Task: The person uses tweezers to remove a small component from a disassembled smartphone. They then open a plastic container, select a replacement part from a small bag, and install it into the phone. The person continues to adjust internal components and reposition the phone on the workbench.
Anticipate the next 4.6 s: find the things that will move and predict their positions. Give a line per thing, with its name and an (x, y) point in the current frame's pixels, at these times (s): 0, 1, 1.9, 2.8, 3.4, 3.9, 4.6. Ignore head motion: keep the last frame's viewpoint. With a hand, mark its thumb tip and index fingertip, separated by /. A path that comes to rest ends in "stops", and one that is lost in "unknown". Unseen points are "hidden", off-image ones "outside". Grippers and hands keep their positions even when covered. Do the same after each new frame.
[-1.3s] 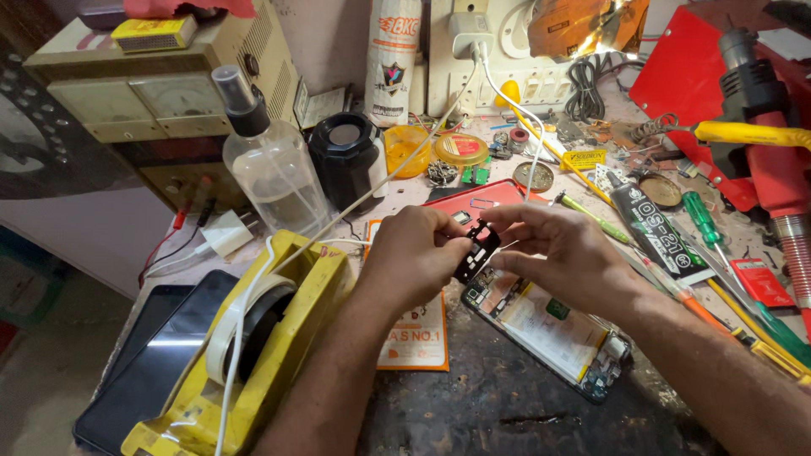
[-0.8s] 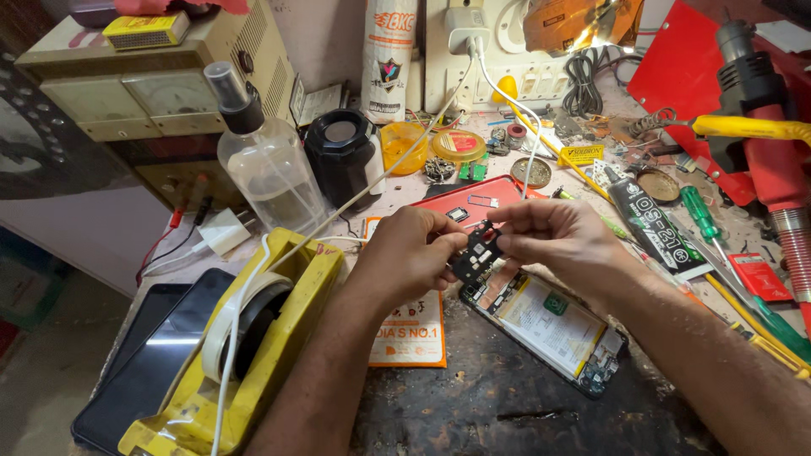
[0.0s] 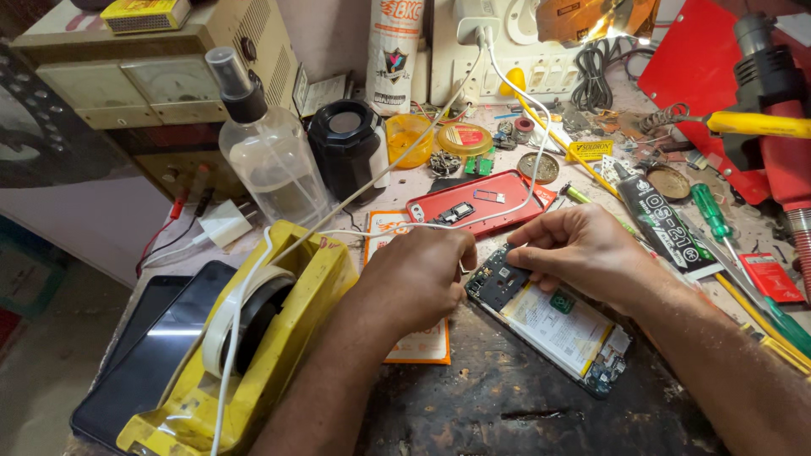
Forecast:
left hand: (454, 290)/(464, 270) (499, 323)/(471, 278) (498, 318)/(487, 307) (518, 335)/(497, 295) (546, 347)/(510, 265) (562, 351)/(511, 271) (560, 366)/(505, 266)
right hand: (513, 257)/(512, 250) (497, 279)/(507, 255) (527, 265)/(505, 246) (540, 267)/(525, 259) (546, 277)/(538, 263) (546, 275)/(527, 252) (531, 266)/(503, 251)

